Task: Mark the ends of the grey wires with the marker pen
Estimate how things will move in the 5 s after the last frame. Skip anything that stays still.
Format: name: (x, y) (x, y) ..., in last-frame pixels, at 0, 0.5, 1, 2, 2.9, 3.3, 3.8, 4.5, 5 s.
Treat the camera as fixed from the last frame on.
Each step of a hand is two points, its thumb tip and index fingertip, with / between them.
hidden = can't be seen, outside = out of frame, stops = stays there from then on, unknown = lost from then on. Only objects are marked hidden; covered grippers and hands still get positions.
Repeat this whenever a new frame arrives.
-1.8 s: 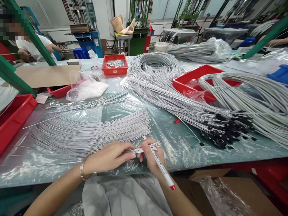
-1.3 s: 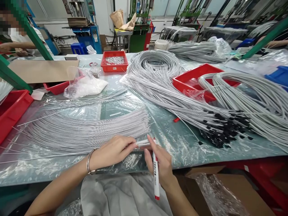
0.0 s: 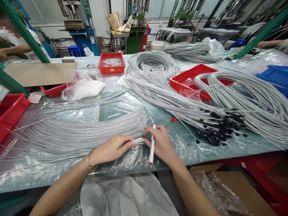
white marker pen with red end: (153, 145) (165, 160) (164, 159) (163, 161) (161, 162) (154, 168) (168, 169) (169, 167) (174, 174)
left hand: (136, 142)/(133, 150) (140, 147)/(139, 153) (139, 145)/(138, 150) (140, 150)/(140, 152) (138, 143)/(132, 154) (140, 142)/(136, 152) (146, 155)/(140, 163) (144, 146)/(139, 155) (146, 148)/(139, 158)
right hand: (145, 137)/(145, 134) (144, 142)/(146, 154) (144, 140)/(146, 152) (141, 144)/(146, 154) (146, 144)/(144, 134) (143, 151)/(146, 134) (145, 147)/(152, 159) (150, 146)/(146, 139) (163, 156)/(157, 136)

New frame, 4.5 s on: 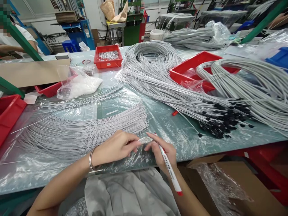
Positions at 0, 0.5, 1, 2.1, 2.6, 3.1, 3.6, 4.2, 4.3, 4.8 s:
white marker pen with red end: (168, 164) (174, 172) (176, 168) (172, 168) (173, 169) (179, 175) (173, 166) (165, 157) (167, 156) (175, 153)
small bunch of grey wires: (76, 158) (76, 159) (88, 149) (92, 147) (91, 147) (81, 157) hidden (42, 114) (56, 104) (73, 103)
left hand: (142, 143)/(137, 153) (144, 145)/(137, 157) (145, 154)/(136, 160) (143, 153)/(135, 160) (144, 154)/(135, 161) (146, 156)/(141, 166) (155, 182)/(147, 150) (73, 108)/(82, 107) (77, 98)/(83, 98) (94, 102)/(93, 101)
right hand: (149, 143)/(144, 136) (162, 154)/(156, 133) (153, 151)/(152, 158) (152, 151)/(152, 161) (152, 152)/(155, 164) (161, 153)/(155, 149) unknown

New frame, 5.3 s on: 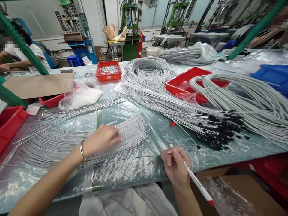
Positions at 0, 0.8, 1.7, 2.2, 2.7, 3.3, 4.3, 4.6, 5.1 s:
white marker pen with red end: (193, 175) (193, 178) (179, 165) (164, 180) (218, 176) (171, 178) (173, 185) (172, 185) (167, 186)
small bunch of grey wires: hidden (83, 167) (83, 174) (84, 177) (109, 159) (83, 166) (79, 168) stops
left hand: (120, 137)/(116, 137) (123, 154)/(119, 155) (138, 158)/(137, 168) (139, 175)/(134, 183) unknown
right hand: (175, 150)/(169, 155) (175, 153)/(170, 157) (157, 144)/(153, 133) (140, 160)/(146, 175) (180, 148)/(186, 165) (152, 151)/(150, 160) (144, 163)/(149, 178) (144, 163)/(149, 178) (142, 163)/(148, 178)

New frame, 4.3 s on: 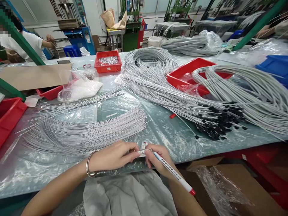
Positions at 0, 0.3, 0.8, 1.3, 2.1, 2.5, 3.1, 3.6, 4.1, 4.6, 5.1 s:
white marker pen with red end: (171, 170) (170, 169) (165, 171) (164, 171) (167, 175) (166, 172) (153, 181) (162, 180) (172, 170) (185, 167) (174, 166)
small bunch of grey wires: (81, 155) (81, 155) (80, 154) (80, 154) (81, 153) (81, 152) (79, 154) (79, 153) (80, 152) (85, 147) (90, 146)
left hand: (141, 153)/(138, 160) (142, 156)/(138, 163) (143, 156)/(136, 162) (140, 155)/(134, 162) (142, 158)/(137, 167) (141, 153)/(133, 162) (140, 147)/(134, 159) (144, 149)/(136, 160) (146, 156)/(138, 165) (144, 155)/(137, 160) (144, 154)/(138, 160)
right hand: (144, 150)/(148, 164) (144, 150)/(149, 164) (142, 150)/(147, 164) (140, 151)/(147, 163) (142, 155)/(150, 165) (144, 150)/(146, 160) (142, 153)/(144, 138) (146, 154)/(146, 139) (144, 151)/(152, 164) (167, 148)/(164, 155) (153, 148)/(156, 158)

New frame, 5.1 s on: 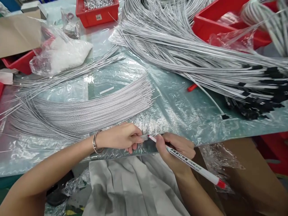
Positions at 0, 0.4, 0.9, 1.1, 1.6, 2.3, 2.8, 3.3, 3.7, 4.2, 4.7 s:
white marker pen with red end: (187, 161) (184, 161) (186, 162) (186, 163) (185, 160) (190, 161) (189, 164) (157, 160) (165, 198) (205, 154) (198, 136)
small bunch of grey wires: (70, 136) (70, 136) (68, 137) (68, 137) (66, 140) (64, 141) (62, 141) (96, 165) (72, 181) (47, 151) (23, 74)
left hand: (145, 142)/(137, 148) (145, 141)/(136, 149) (145, 142)/(136, 149) (144, 142)/(136, 149) (143, 143)/(135, 149) (144, 143)/(135, 150) (145, 143)/(135, 150) (207, 196)/(188, 199) unknown
right hand: (157, 135)/(161, 148) (157, 135)/(161, 150) (158, 137)/(161, 151) (157, 139)/(162, 154) (158, 138)/(159, 150) (161, 138)/(161, 151) (159, 141)/(160, 151) (163, 167)/(154, 163) (161, 152)/(153, 161) (182, 122)/(166, 122) (178, 118)/(171, 116)

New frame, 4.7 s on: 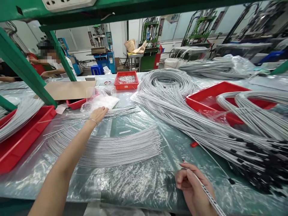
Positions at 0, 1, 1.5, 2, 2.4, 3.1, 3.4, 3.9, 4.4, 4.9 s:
white marker pen with red end: (205, 190) (218, 209) (188, 195) (198, 200) (172, 210) (235, 215) (184, 213) (189, 214) (184, 208) (185, 209)
small bunch of grey wires: hidden (102, 133) (119, 167) (105, 169) (101, 184) (94, 185) (89, 184) (86, 184) (84, 186) (82, 187)
left hand: (107, 111)/(108, 110) (125, 130)/(120, 134) (127, 168)/(117, 175) (82, 164)/(83, 156) (147, 185)/(142, 194) (147, 187)/(143, 198) (154, 189)/(149, 199) (153, 184)/(149, 194) (155, 190)/(147, 200) (157, 191)/(150, 200)
right hand: (186, 168)/(181, 166) (189, 173)/(185, 172) (170, 164)/(158, 167) (174, 165)/(166, 172) (152, 175)/(148, 181) (200, 175)/(190, 159) (158, 184)/(153, 160) (157, 181)/(163, 201) (153, 180)/(164, 200) (154, 183)/(162, 201)

